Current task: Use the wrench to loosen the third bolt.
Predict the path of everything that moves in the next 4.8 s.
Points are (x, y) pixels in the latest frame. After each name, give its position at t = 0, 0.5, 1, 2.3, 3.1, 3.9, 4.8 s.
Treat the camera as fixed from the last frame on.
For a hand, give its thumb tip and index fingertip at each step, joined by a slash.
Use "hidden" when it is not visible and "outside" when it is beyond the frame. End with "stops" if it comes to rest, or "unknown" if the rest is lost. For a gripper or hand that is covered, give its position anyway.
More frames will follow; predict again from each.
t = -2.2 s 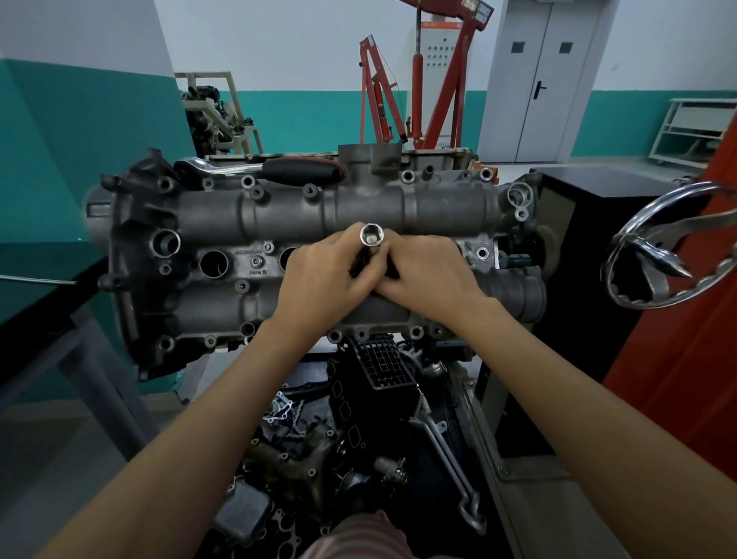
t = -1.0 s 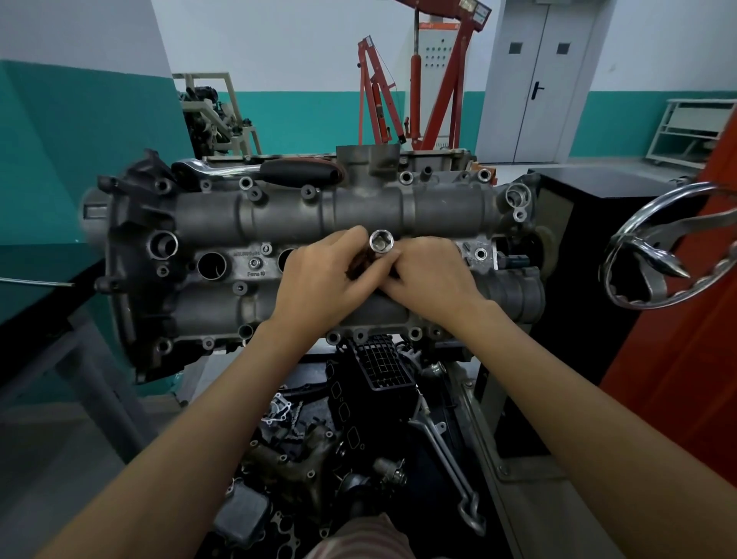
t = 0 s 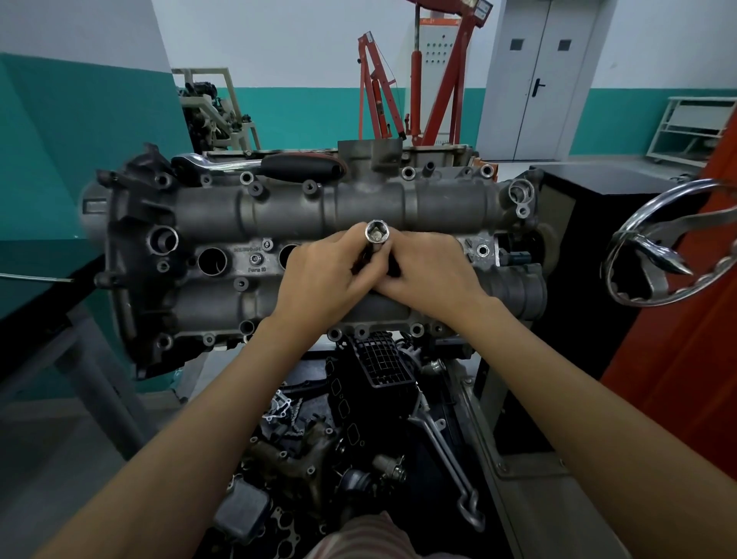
right hand: (362, 260)/(375, 247) (376, 260)/(394, 268) (367, 254)/(386, 262) (376, 261)/(392, 266) (362, 259)/(382, 264) (369, 261)/(381, 250) (363, 257)/(375, 253)

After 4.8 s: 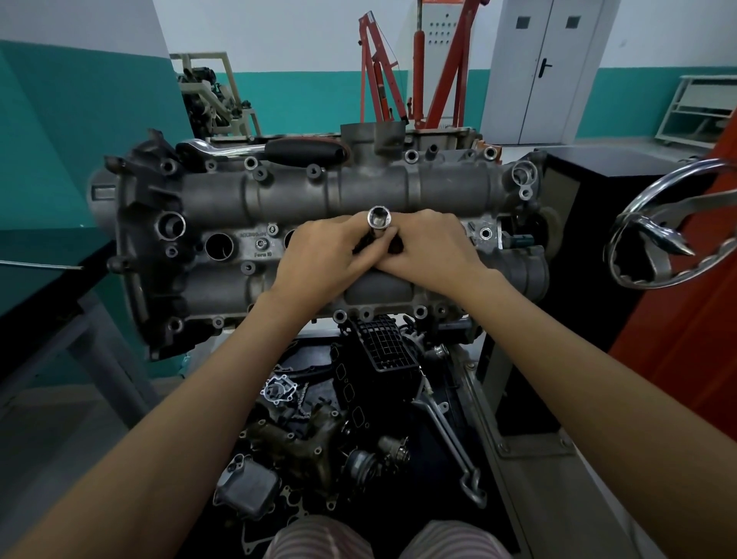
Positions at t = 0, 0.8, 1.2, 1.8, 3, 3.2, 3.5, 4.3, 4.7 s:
right hand: (367, 241)/(378, 237) (371, 241)/(384, 235) (373, 242)/(393, 251) (369, 243)/(386, 225) (368, 236)/(388, 244) (368, 241)/(382, 220) (371, 240)/(392, 249) (365, 240)/(378, 226) (369, 242)/(380, 225)

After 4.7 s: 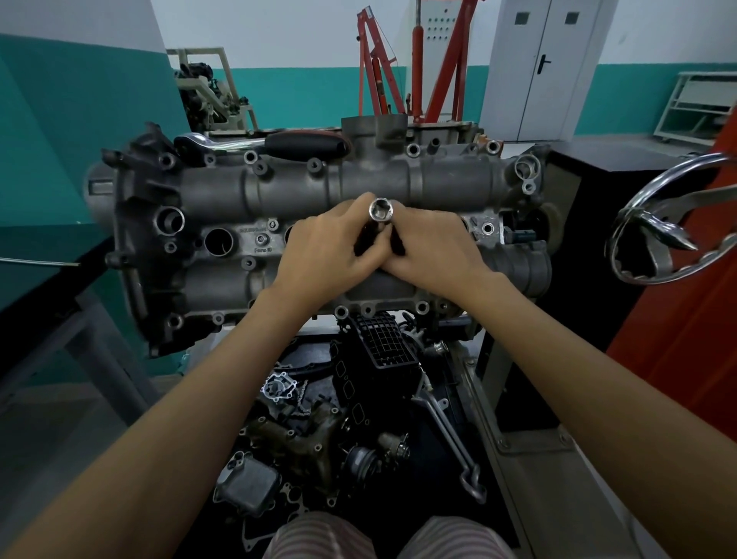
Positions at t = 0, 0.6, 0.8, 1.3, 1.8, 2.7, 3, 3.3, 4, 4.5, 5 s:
left hand: (389, 222)/(371, 221) (387, 222)/(369, 224) (394, 221)/(373, 228) (395, 219)/(368, 229) (395, 220)/(369, 233) (388, 225)/(373, 222) (395, 224)/(366, 234) stops
right hand: (371, 237)/(381, 220) (368, 236)/(380, 217) (372, 235)/(394, 249) (367, 234)/(387, 243) (367, 238)/(386, 243) (369, 235)/(380, 211) (373, 232)/(391, 242) (364, 236)/(382, 228) (371, 234)/(394, 250) (370, 234)/(391, 245) (368, 234)/(389, 247)

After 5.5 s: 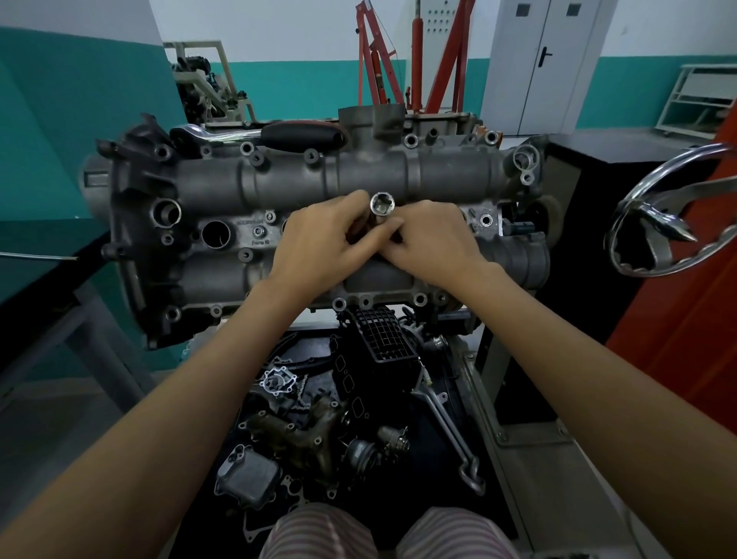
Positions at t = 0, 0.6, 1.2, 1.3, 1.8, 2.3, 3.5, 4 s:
left hand: (395, 214)/(362, 226) (386, 217)/(363, 220) (383, 216)/(368, 217) (383, 218)/(366, 220) (381, 218)/(369, 210) (387, 215)/(366, 215) (385, 216)/(363, 219) (385, 218)/(356, 213)
right hand: (368, 227)/(392, 238) (369, 228)/(388, 226) (369, 227)/(379, 209) (368, 228)/(380, 206) (367, 227)/(376, 202) (371, 228)/(382, 214) (369, 228)/(384, 209) (373, 225)/(383, 215)

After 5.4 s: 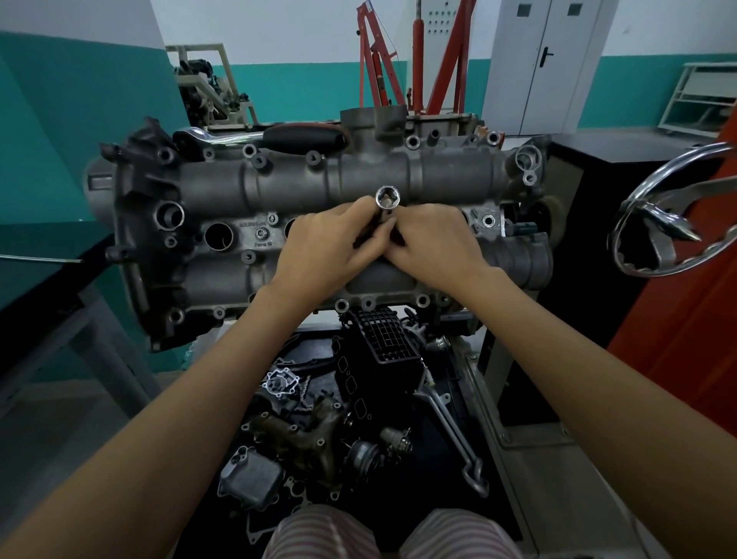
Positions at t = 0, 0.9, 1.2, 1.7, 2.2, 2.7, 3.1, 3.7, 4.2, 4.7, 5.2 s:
right hand: (372, 225)/(385, 223) (376, 228)/(388, 223) (373, 227)/(383, 215) (371, 225)/(388, 234) (373, 229)/(384, 209) (374, 226)/(395, 236) (372, 228)/(385, 219) (373, 223)/(388, 227) (367, 226)/(378, 211) (374, 228)/(386, 221) (372, 224)/(389, 236)

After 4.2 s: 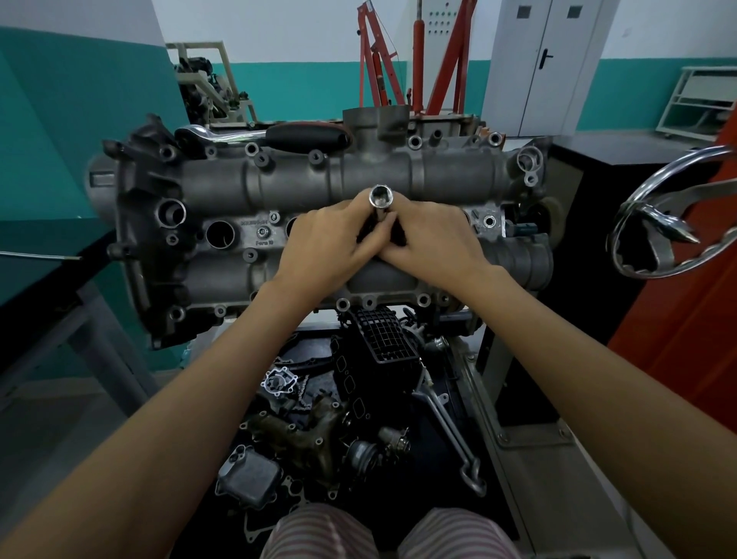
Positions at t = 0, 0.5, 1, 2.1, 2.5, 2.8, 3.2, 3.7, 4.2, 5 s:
right hand: (369, 226)/(380, 211) (376, 227)/(388, 221) (374, 224)/(391, 236) (373, 223)/(384, 211) (373, 225)/(393, 233) (368, 229)/(384, 222) (372, 226)/(388, 204) (372, 225)/(381, 205) (370, 230)/(385, 219) (375, 229)/(392, 216)

